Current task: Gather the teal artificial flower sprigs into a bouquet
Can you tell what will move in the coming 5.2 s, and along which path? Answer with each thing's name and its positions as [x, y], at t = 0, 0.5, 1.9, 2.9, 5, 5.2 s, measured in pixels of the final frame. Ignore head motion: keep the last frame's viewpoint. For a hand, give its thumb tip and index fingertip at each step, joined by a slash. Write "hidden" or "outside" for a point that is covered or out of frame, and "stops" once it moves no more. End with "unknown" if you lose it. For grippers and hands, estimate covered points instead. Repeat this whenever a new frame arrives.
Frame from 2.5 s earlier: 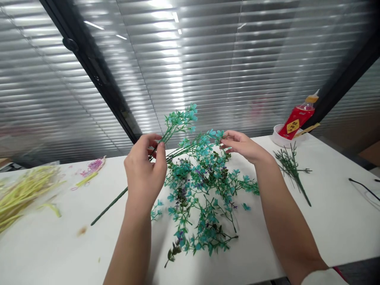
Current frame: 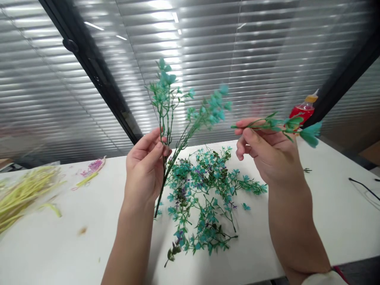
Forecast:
teal artificial flower bouquet: [175, 131] [170, 131] [184, 128] [187, 126] [190, 116] [189, 112]
teal flower sprig: [279, 127] [246, 137] [223, 134] [223, 130] hidden hidden
left hand: [167, 144]/[162, 131] [187, 154]/[166, 129] [197, 167]/[194, 141] [199, 165]/[200, 149] [171, 146]/[169, 144] [169, 145]/[168, 143]
right hand: [242, 128]/[235, 129] [220, 138]/[213, 137] [203, 154]/[204, 157] [198, 154]/[202, 155] [194, 197]/[197, 191] [205, 185]/[200, 182]

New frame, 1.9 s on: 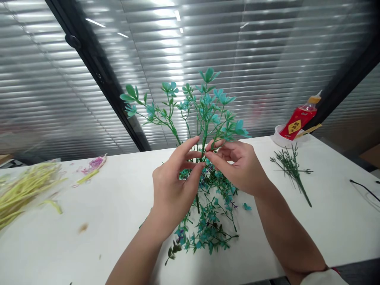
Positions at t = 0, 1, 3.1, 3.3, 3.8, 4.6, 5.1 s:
teal artificial flower bouquet: [187, 127] [191, 124] [193, 114] [192, 110] [193, 112] [223, 118] [225, 116]
teal flower sprig: hidden hidden [194, 178] [196, 173] [217, 161] [242, 138] [241, 141]
left hand: [200, 165]/[197, 139] [202, 163]/[203, 148] [174, 144]/[172, 142] [172, 143]/[170, 141] [176, 143]/[173, 140] [198, 154]/[202, 150] [202, 154]/[204, 152]
right hand: [206, 153]/[206, 156] [201, 152]/[205, 154] [195, 195]/[198, 190] [206, 184]/[201, 181] [229, 176]/[237, 167] [216, 142]/[235, 127] [213, 142]/[232, 129]

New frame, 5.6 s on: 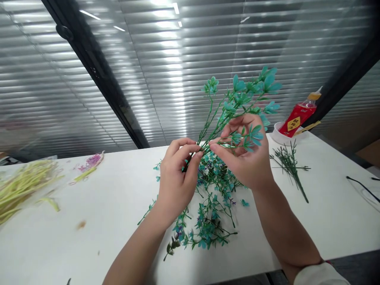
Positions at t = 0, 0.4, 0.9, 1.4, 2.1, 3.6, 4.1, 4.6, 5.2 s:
teal artificial flower bouquet: [224, 112] [229, 113] [229, 113] [209, 114] [183, 102] [168, 94] [172, 93] [182, 95] [203, 98]
teal flower sprig: [239, 139] [241, 138] [239, 138] [216, 131] hidden hidden hidden hidden hidden
teal flower sprig: hidden hidden hidden hidden hidden [200, 162] [206, 155] [218, 124] [246, 122]
left hand: [200, 153]/[203, 153] [201, 156]/[205, 155] [202, 154]/[205, 154] [187, 144]/[188, 144] [171, 134]/[168, 141] [179, 137]/[170, 137] [181, 137]/[173, 138] [186, 138]/[179, 142] [198, 146]/[193, 151]
right hand: [213, 142]/[230, 128] [214, 145]/[232, 130] [213, 145]/[229, 125] [213, 143]/[226, 117] [199, 196]/[193, 199] [215, 175]/[215, 173] [219, 164]/[220, 160] [218, 146]/[231, 138] [221, 129]/[242, 129]

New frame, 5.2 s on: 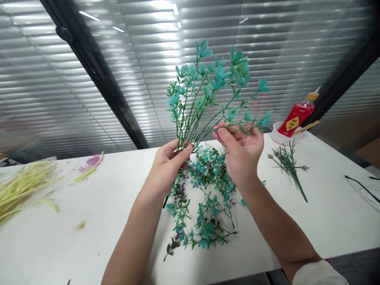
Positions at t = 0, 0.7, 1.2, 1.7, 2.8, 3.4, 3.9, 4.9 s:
teal artificial flower bouquet: [202, 99] [206, 101] [207, 101] [198, 93] [167, 84] [180, 85] [204, 95] [217, 103]
teal flower sprig: [245, 123] [246, 122] [243, 121] [233, 111] hidden hidden hidden hidden
teal flower sprig: hidden hidden hidden hidden [203, 158] [235, 121] [247, 133] [243, 142]
left hand: [198, 146]/[192, 152] [199, 148]/[193, 155] [197, 148]/[191, 157] [191, 144]/[187, 150] [174, 138]/[170, 143] [182, 140]/[181, 138] [195, 147]/[195, 142] [198, 153]/[199, 156]
right hand: [220, 129]/[241, 130] [219, 129]/[238, 126] [217, 132]/[236, 126] [216, 133]/[233, 121] [213, 158]/[210, 159] [221, 150]/[227, 143] [213, 137]/[218, 137] [212, 143]/[213, 143]

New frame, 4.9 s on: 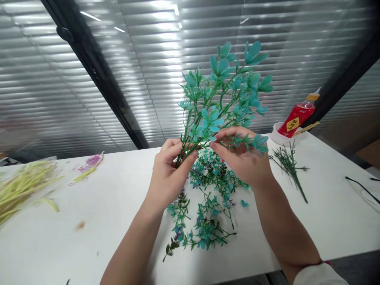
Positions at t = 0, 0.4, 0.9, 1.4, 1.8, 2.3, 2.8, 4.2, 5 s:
teal artificial flower bouquet: [217, 103] [215, 105] [217, 107] [216, 111] [214, 109] [210, 109] [211, 109] [178, 97] [201, 92]
teal flower sprig: [242, 142] [237, 141] [239, 135] [236, 136] [232, 130] [228, 128] [227, 128] hidden hidden
teal flower sprig: hidden hidden hidden hidden hidden hidden hidden [202, 181] [248, 142]
left hand: [197, 154]/[198, 156] [196, 153]/[195, 161] [197, 153]/[197, 157] [197, 154]/[196, 156] [196, 152]/[196, 157] [194, 151]/[196, 157] [193, 150]/[194, 158] [187, 149]/[180, 145] [201, 152]/[195, 157]
right hand: [211, 143]/[213, 143] [208, 145]/[212, 149] [208, 143]/[210, 145] [205, 146]/[205, 149] [202, 145]/[202, 148] [199, 148]/[200, 148] [197, 150]/[201, 151] [209, 172]/[201, 179] [209, 141]/[209, 141]

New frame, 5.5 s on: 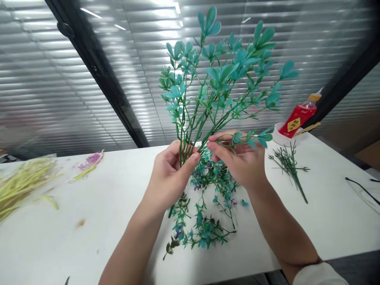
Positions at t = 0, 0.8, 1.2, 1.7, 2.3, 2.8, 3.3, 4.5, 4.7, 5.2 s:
teal artificial flower bouquet: [214, 89] [213, 95] [217, 100] [190, 91] [191, 92] [190, 91] [189, 90] [184, 92] [183, 92] [194, 101]
teal flower sprig: [243, 139] [236, 140] [238, 136] [215, 125] [216, 125] [216, 126] [215, 124] [209, 123] [208, 123] hidden
teal flower sprig: hidden hidden hidden hidden [210, 156] [211, 156] [212, 152] [268, 100] [295, 98] [241, 133]
left hand: [203, 153]/[198, 156] [202, 153]/[198, 158] [208, 154]/[202, 157] [194, 144]/[183, 146] [193, 145]/[184, 147] [191, 145]/[184, 147] [191, 144]/[183, 147] [188, 140]/[180, 143] [188, 142]/[180, 143] [191, 141]/[188, 138]
right hand: [207, 142]/[209, 143] [204, 147]/[207, 149] [206, 148]/[210, 146] [230, 148]/[224, 148] [222, 154]/[217, 153] [222, 152]/[220, 154] [225, 140]/[221, 142] [264, 111]/[249, 105] [253, 114]/[237, 113] [210, 141]/[205, 140]

